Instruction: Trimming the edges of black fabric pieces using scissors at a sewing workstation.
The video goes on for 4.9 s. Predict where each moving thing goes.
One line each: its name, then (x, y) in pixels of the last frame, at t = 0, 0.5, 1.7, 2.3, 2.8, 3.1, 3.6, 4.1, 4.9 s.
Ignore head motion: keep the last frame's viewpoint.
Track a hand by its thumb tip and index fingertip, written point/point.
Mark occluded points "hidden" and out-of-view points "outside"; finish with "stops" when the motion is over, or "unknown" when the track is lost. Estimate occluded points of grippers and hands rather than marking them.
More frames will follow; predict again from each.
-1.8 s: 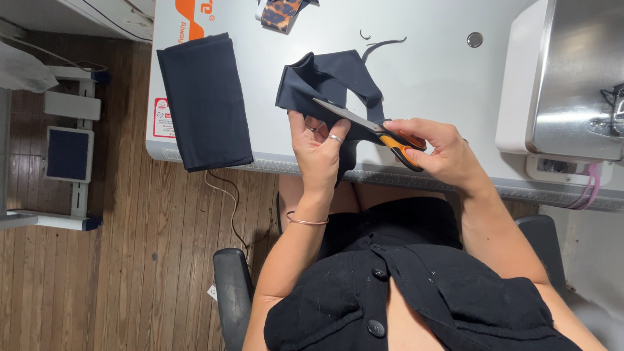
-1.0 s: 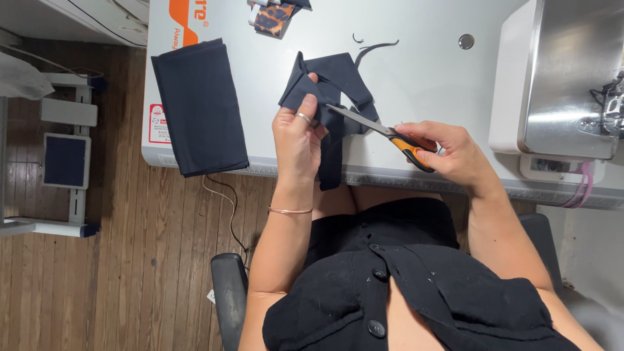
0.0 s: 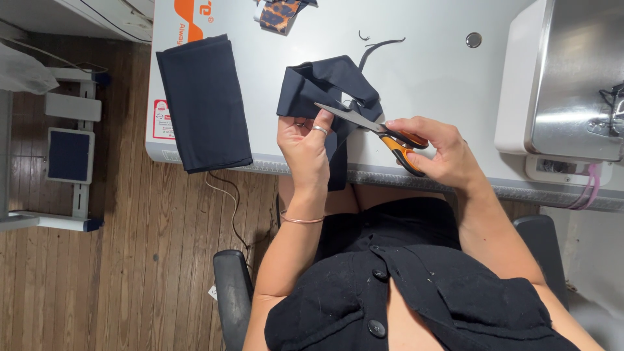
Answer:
orange-handled scissors: (380, 131) (380, 135) (377, 133) (378, 134) (384, 150) (381, 166) (404, 181) (364, 167) (366, 168)
black sewn fabric piece: (322, 96) (323, 97) (319, 98) (319, 97) (320, 100) (316, 103) (315, 110) stops
left hand: (325, 111)/(309, 102) (326, 112)/(309, 104) (326, 116)/(307, 107) (327, 117)/(304, 103) (285, 110)/(305, 91) (317, 123)/(326, 119) (347, 145)/(325, 128) (352, 146)/(325, 124) (315, 129)/(314, 138)
right hand: (400, 156)/(388, 127) (401, 159)/(388, 132) (400, 156)/(386, 128) (398, 154)/(385, 131) (402, 174)/(391, 145) (402, 192)/(390, 165) (428, 202)/(408, 180) (380, 192)/(369, 169) (379, 195)/(371, 168)

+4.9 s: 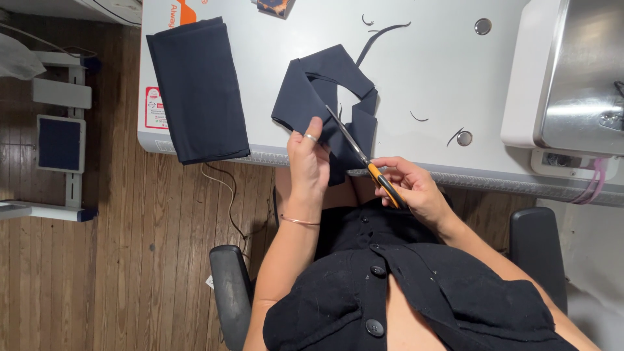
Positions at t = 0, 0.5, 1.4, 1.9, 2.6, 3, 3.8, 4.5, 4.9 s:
orange-handled scissors: (367, 162) (366, 159) (362, 158) (363, 158) (363, 157) (363, 153) (363, 149) (420, 77) (423, 64)
left hand: (314, 120)/(313, 130) (325, 113)/(315, 111) (314, 123)/(264, 113) (328, 118)/(323, 105) (329, 120)/(313, 101) (331, 120)/(314, 101) (331, 125)/(314, 106) (282, 102)/(301, 86) (263, 102)/(297, 89)
right hand: (380, 189)/(372, 161) (379, 188)/(369, 157) (373, 184)/(366, 158) (377, 185)/(370, 159) (375, 186)/(368, 159) (373, 182)/(368, 153) (373, 180)/(367, 152) (427, 108)/(430, 92) (339, 106)/(344, 97)

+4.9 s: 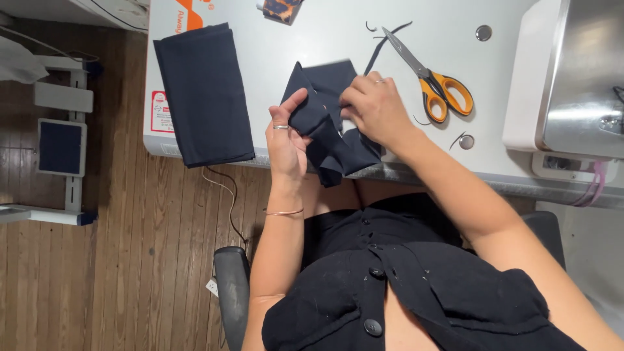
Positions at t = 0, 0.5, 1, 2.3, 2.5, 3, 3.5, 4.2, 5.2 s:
orange-handled scissors: (426, 77) (426, 77) (426, 77) (426, 77) (430, 65) (430, 63) (370, 68) (443, 15) (413, 35)
black sewn fabric piece: (324, 115) (306, 107) (301, 80) (325, 78) (332, 76) (331, 77) (333, 91) (321, 112) (313, 98)
thin black fabric trimming: (381, 43) (358, 46) outside hidden hidden hidden hidden hidden hidden
left hand: (272, 106)/(304, 93) (222, 89)/(262, 71) (214, 48)/(284, 30) (334, 74)/(294, 18) (336, 72)/(296, 20) (333, 74)/(300, 21) (327, 87)/(307, 46) (292, 143)/(276, 129) (327, 127)/(296, 106)
right hand: (344, 111)/(349, 101) (372, 41)/(372, 42) (350, 45)/(341, 35) (394, 109)/(384, 83) (457, 102)/(447, 81) (442, 95)/(435, 80) (355, 111)/(374, 63) (453, 45)/(449, 34) (357, 47)/(287, 73)

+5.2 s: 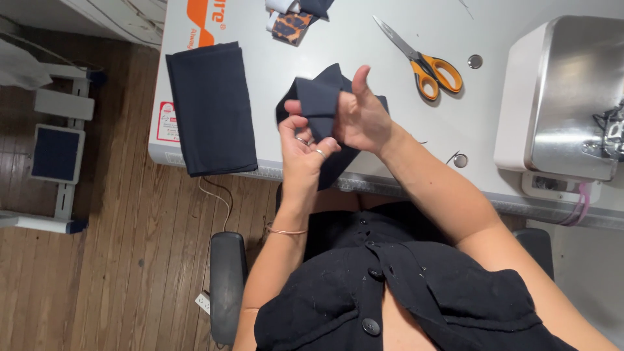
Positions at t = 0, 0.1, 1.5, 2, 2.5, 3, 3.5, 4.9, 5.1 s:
orange-handled scissors: (417, 59) (417, 59) (417, 59) (417, 59) (428, 51) (415, 119) (411, 115) (451, 61) (449, 34)
black sewn fabric piece: (322, 112) (332, 108) (333, 45) (337, 87) (356, 86) (352, 79) (351, 84) (359, 89) (359, 91)
left hand: (334, 140)/(304, 119) (338, 152)/(307, 126) (348, 123)/(339, 114) (359, 121)/(358, 107) (371, 97)/(365, 69) (359, 83)/(351, 82) (360, 97)/(351, 87) (358, 91)/(358, 88) (360, 92)/(365, 95)
right hand: (367, 66)/(298, 87) (372, 48)/(297, 69) (329, 37)/(331, 50) (378, 55)/(380, 63) (433, 87)/(443, 74) (408, 172)/(410, 125) (394, 165)/(402, 123) (436, 95)/(447, 78) (455, 62)/(451, 41)

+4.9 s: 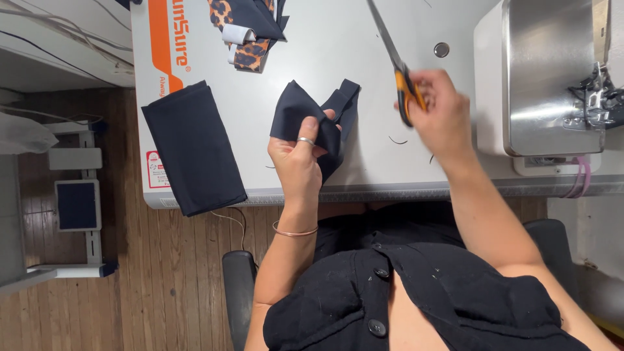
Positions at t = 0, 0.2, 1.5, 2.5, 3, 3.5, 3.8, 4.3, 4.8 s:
orange-handled scissors: (401, 70) (402, 34) (403, 35) (403, 35) (403, 35) (403, 35) (403, 35) (398, 57) (403, 163)
black sewn fabric piece: (317, 115) (316, 118) (316, 119) (327, 156) (314, 142) (317, 134) (305, 139) (299, 140) (299, 140)
left hand: (315, 118)/(317, 113) (317, 119)/(324, 119) (226, 24)/outside (331, 119)/(339, 109) (289, 141)/(288, 137) (281, 122)/(297, 94) (356, 165)/(352, 138) (359, 165)/(362, 155) (346, 166)/(354, 161)
right hand: (401, 99)/(407, 81) (418, 57)/(409, 37) (342, 135)/(337, 98) (356, 157)/(324, 130) (371, 137)/(357, 113) (362, 142)/(365, 130) (394, 106)/(391, 107) (414, 82)/(420, 73) (427, 180)/(409, 159)

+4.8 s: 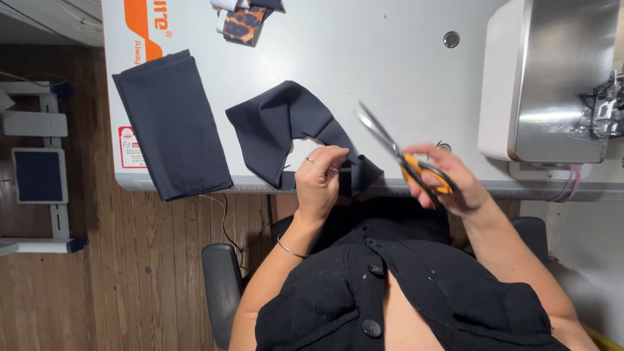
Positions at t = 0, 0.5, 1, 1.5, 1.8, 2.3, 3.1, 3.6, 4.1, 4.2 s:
orange-handled scissors: (401, 156) (380, 166) (373, 162) (382, 170) (377, 170) (378, 172) (388, 126) (379, 96) stops
black sewn fabric piece: (291, 123) (295, 124) (297, 124) (297, 125) (297, 125) (298, 125) (297, 126) (297, 129) (304, 165) (235, 157)
left hand: (340, 154)/(349, 150) (352, 164)/(356, 162) (360, 165)/(362, 163) (360, 165)/(363, 163) (361, 165)/(364, 163) (360, 165)/(364, 163) (361, 173)/(366, 170) (304, 172)/(310, 166) (264, 154)/(295, 129) (185, 134)/(205, 110)
right hand: (422, 175)/(405, 151) (400, 186)/(384, 163) (387, 187)/(379, 159) (398, 192)/(389, 164) (392, 193)/(383, 166) (391, 197)/(383, 170) (399, 142)/(405, 121) (337, 125)/(339, 116) (326, 155)/(323, 138) (371, 113)/(366, 97)

